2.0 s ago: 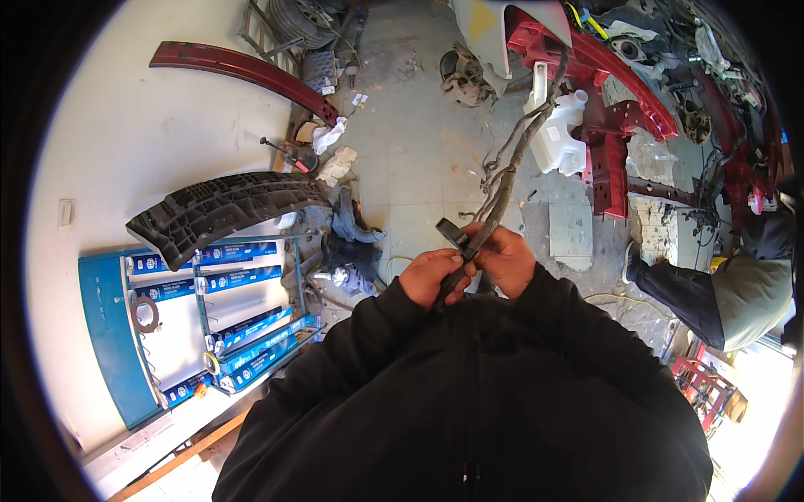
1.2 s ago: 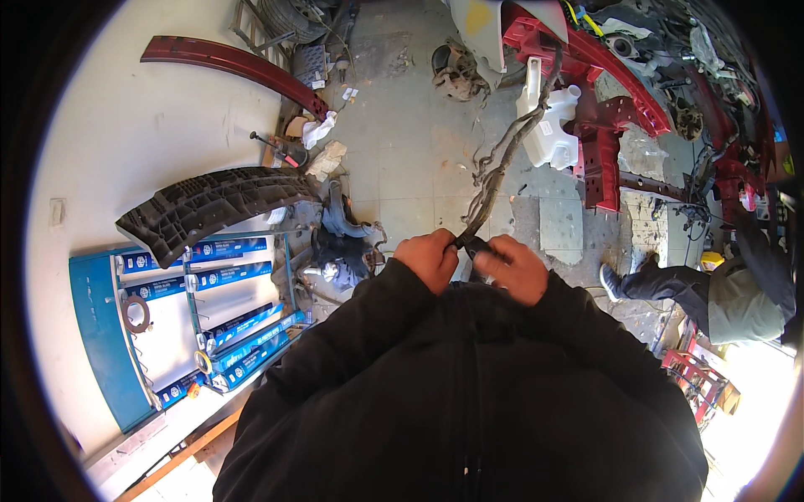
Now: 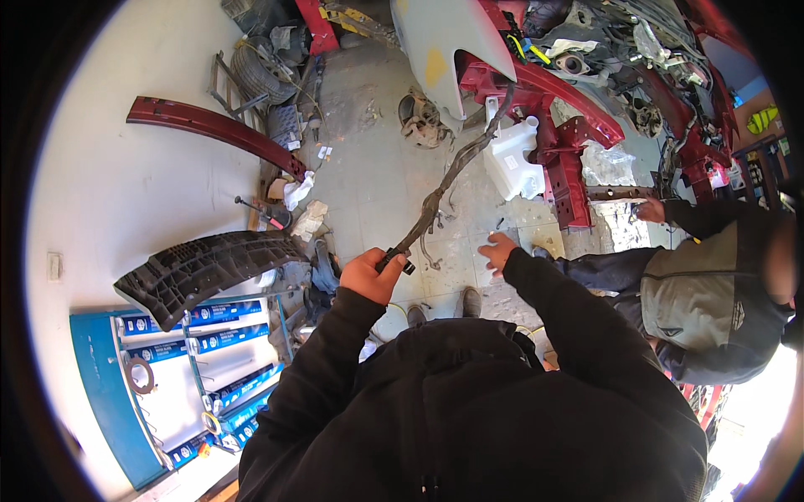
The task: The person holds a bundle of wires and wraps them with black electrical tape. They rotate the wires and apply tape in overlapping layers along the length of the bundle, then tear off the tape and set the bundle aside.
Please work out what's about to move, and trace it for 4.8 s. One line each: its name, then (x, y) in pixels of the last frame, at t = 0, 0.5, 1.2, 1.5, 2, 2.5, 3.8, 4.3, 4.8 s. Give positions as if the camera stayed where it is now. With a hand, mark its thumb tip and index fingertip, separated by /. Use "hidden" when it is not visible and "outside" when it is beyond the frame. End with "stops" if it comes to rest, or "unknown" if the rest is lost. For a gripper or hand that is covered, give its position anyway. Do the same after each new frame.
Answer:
black wire harness bundle: (431, 207) (416, 189) (430, 174) (423, 171) (417, 170) (408, 177) (417, 204) (421, 200) (425, 197)
black electrical tape roll: (406, 265) (381, 252) (371, 246) (362, 234) (358, 231) (363, 237) (390, 261) (388, 226) (393, 220)
left hand: (403, 259)/(391, 271) (376, 245)/(359, 260) (366, 237)/(353, 250) (359, 227)/(344, 241) (352, 221)/(340, 233) (360, 221)/(349, 235) (378, 234)/(384, 258) (383, 240)/(387, 262) (381, 240)/(389, 259)
right hand: (477, 248)/(486, 243) (499, 195)/(512, 175) (499, 154)/(516, 134) (500, 155)/(514, 135) (417, 240)/(421, 234) (444, 250)/(448, 254) (394, 245)/(384, 252) (395, 241)/(385, 238) (400, 239)/(402, 217)

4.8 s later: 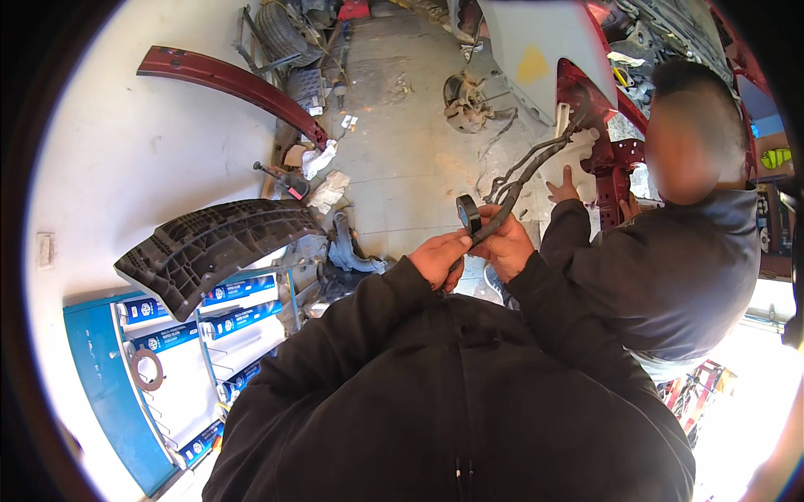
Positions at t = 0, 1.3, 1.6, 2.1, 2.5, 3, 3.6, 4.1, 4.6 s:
black wire harness bundle: (511, 197) (506, 189) (499, 194) (509, 197) (512, 199) (504, 189) (500, 190) stops
black electrical tape roll: (469, 213) (487, 230) (483, 242) (493, 247) (491, 256) (478, 239) (473, 239) (467, 238) (463, 234)
left hand: (466, 236)/(470, 256) (462, 245)/(458, 231) (456, 243)/(445, 238) (467, 248)/(459, 243) (470, 250)/(461, 247) (461, 241)/(460, 230) (455, 241)/(455, 229) (451, 241)/(450, 230) (446, 237)/(445, 226)
right hand: (477, 235)/(477, 211) (478, 237)/(489, 213) (476, 246)/(487, 234) (490, 238)/(484, 246) (504, 232)/(484, 255) (564, 206)/(592, 188) (594, 201)/(599, 181) (557, 180)/(562, 157) (625, 165)/(616, 151)

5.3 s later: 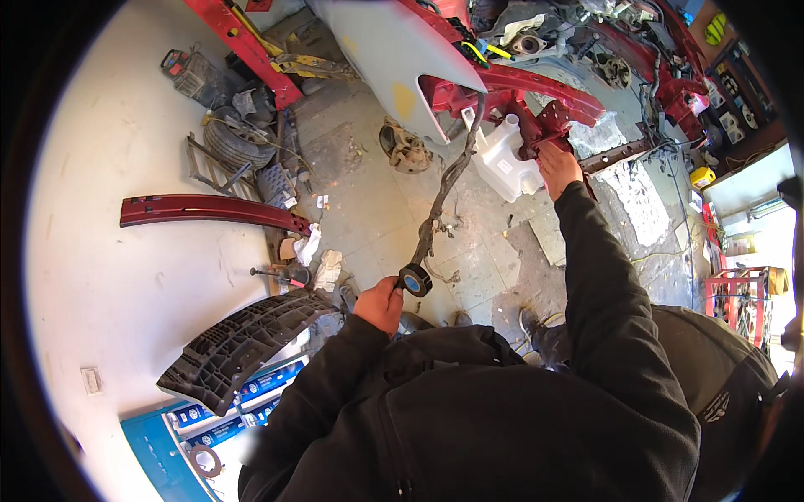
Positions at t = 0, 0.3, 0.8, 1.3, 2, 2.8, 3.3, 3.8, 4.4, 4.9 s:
black wire harness bundle: (427, 230) (429, 226) (426, 221) (432, 222) (433, 230) (431, 226) (443, 226) stops
black electrical tape roll: (415, 281) (414, 280) (409, 280) (417, 294) (427, 298) (402, 261) (437, 290) (434, 285) (416, 267) (416, 256)
left hand: (398, 289)/(399, 279) (399, 290)/(398, 282) (395, 291)/(394, 283) (400, 294)/(393, 283) (401, 289)/(410, 303) (407, 286)/(415, 284) (419, 286)/(414, 283) (422, 286)/(416, 293) (414, 279)/(425, 296) (426, 284)/(433, 287)
right hand: (550, 149)/(540, 138) (502, 198)/(494, 163) (463, 224)/(456, 215) (409, 264)/(415, 295) (422, 286)/(420, 298) (427, 270)/(427, 260) (423, 278)/(438, 296) (433, 281)/(435, 292) (428, 279)/(419, 275) (447, 267)/(446, 249)

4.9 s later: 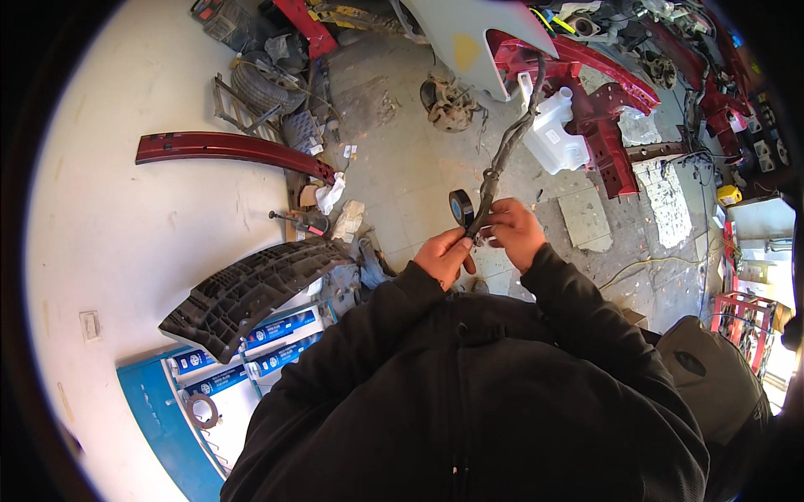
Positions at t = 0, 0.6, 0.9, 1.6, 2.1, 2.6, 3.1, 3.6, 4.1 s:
black electrical tape roll: (461, 208) (466, 233) (479, 245) (456, 219) (460, 210) (483, 213) (481, 241) (458, 213) (464, 200)
left hand: (469, 239)/(474, 244) (457, 243)/(452, 237) (461, 242)/(448, 241) (455, 231)/(466, 250) (462, 235)/(479, 240) (460, 235)/(461, 229) (469, 230)/(464, 241) (461, 222)/(470, 239) (465, 226)/(480, 223)
right hand: (490, 226)/(491, 207) (463, 248)/(468, 239) (478, 225)/(480, 251) (467, 226)/(460, 228) (483, 215)/(480, 196) (478, 219)/(481, 216) (481, 229)/(479, 247) (475, 226)/(463, 228) (482, 219)/(480, 193)

